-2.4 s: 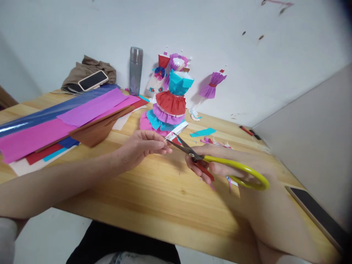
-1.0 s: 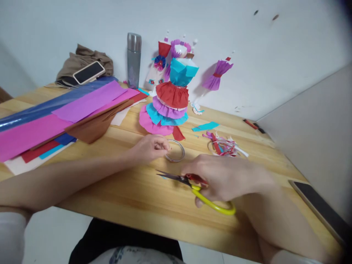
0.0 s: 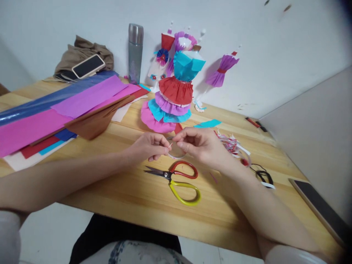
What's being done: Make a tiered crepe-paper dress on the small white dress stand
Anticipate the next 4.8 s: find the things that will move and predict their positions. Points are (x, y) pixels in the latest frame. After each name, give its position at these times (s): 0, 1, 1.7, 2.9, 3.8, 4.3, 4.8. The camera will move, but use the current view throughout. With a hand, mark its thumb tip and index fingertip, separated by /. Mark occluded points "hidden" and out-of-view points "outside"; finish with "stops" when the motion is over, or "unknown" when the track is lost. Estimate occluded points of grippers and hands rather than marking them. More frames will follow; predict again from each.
short strip of white tape: (171, 143) (180, 123) (163, 121) (164, 121) (164, 121) (159, 127) hidden
left hand: (171, 151)/(168, 151) (154, 129)/(151, 141) (163, 121)/(157, 122) (167, 123)/(171, 110) (167, 123)/(170, 110) (162, 125)/(164, 112) (163, 124)/(167, 108)
right hand: (174, 144)/(174, 147) (180, 124)/(185, 136) (162, 126)/(163, 135) (165, 124)/(165, 132) (161, 123)/(165, 133) (161, 130)/(161, 137) (170, 121)/(170, 126)

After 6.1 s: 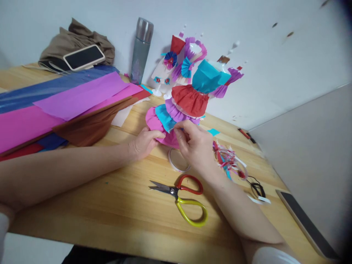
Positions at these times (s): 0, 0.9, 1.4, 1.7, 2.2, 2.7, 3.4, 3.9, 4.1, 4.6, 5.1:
left hand: (168, 135)/(173, 120) (175, 127)/(175, 111) (174, 127)/(174, 110) (174, 128)/(174, 112) (173, 127)/(174, 113) (175, 130)/(177, 114) (176, 129)/(176, 112) (174, 128)/(175, 114) (175, 129)/(178, 116) (174, 133)/(176, 116) (173, 132)/(176, 118)
right hand: (177, 129)/(173, 132) (176, 131)/(172, 129) (178, 130)/(177, 135) (180, 130)/(178, 134) (174, 135)/(168, 131) (174, 136)/(167, 129) (177, 134)/(169, 125) (174, 137)/(167, 130) (175, 135)/(167, 130) (177, 132)/(173, 137) (175, 137)/(169, 136)

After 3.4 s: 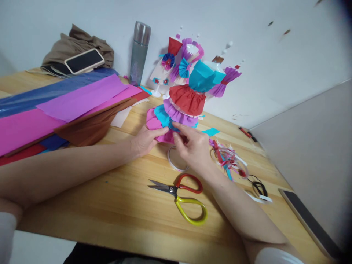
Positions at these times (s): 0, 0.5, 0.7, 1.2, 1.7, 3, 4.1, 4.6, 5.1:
left hand: (173, 128)/(173, 112) (172, 127)/(173, 114) (173, 128)/(175, 115) (172, 132)/(174, 115) (171, 131)/(174, 118) (157, 116)/(165, 118) (169, 129)/(167, 125) (172, 132)/(173, 126) (170, 130)/(167, 123)
right hand: (174, 133)/(167, 125) (172, 136)/(165, 129) (173, 135)/(166, 130) (175, 131)/(171, 136) (173, 136)/(168, 136) (214, 107)/(211, 115) (195, 83)/(195, 81) (196, 83)/(198, 78) (217, 83)/(197, 83)

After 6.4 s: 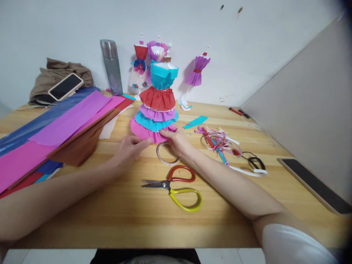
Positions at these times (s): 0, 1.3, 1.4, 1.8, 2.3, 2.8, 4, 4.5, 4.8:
left hand: (153, 141)/(139, 151) (153, 124)/(151, 130) (153, 124)/(151, 130) (154, 124)/(152, 129) (154, 124)/(151, 127) (156, 121)/(151, 124) (155, 126)/(152, 133) (156, 128)/(153, 135) (158, 130)/(154, 138)
right hand: (157, 131)/(161, 128) (157, 128)/(160, 130) (157, 128)/(161, 130) (160, 126)/(164, 130) (159, 128)/(160, 126) (159, 126)/(162, 126) (169, 123)/(169, 121) (170, 120)/(168, 122) (168, 121)/(172, 126)

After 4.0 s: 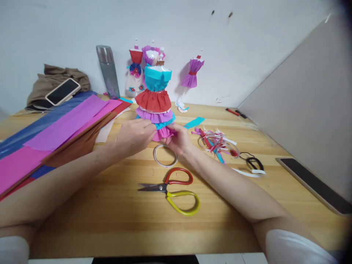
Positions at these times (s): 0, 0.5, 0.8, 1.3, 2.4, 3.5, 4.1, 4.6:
left hand: (150, 129)/(148, 135) (151, 131)/(149, 138) (153, 133)/(150, 140) (154, 134)/(150, 142) (153, 142)/(161, 132) (150, 142)/(157, 131) (151, 141)/(155, 131) (150, 143)/(155, 129)
right hand: (165, 125)/(165, 123) (165, 122)/(164, 124) (163, 123)/(167, 128) (165, 127)/(172, 129) (163, 127)/(169, 128) (161, 132)/(165, 131) (170, 119)/(179, 129) (159, 132)/(156, 133)

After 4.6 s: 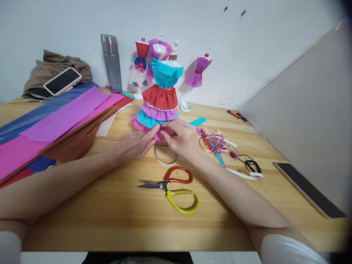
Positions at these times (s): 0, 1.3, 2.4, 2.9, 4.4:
left hand: (153, 140)/(158, 126) (161, 144)/(157, 155) (163, 141)/(160, 148) (155, 135)/(152, 134) (156, 136)/(145, 137)
right hand: (162, 129)/(159, 130) (162, 129)/(159, 132) (161, 135)/(168, 140) (167, 138)/(161, 130) (162, 141)/(154, 134)

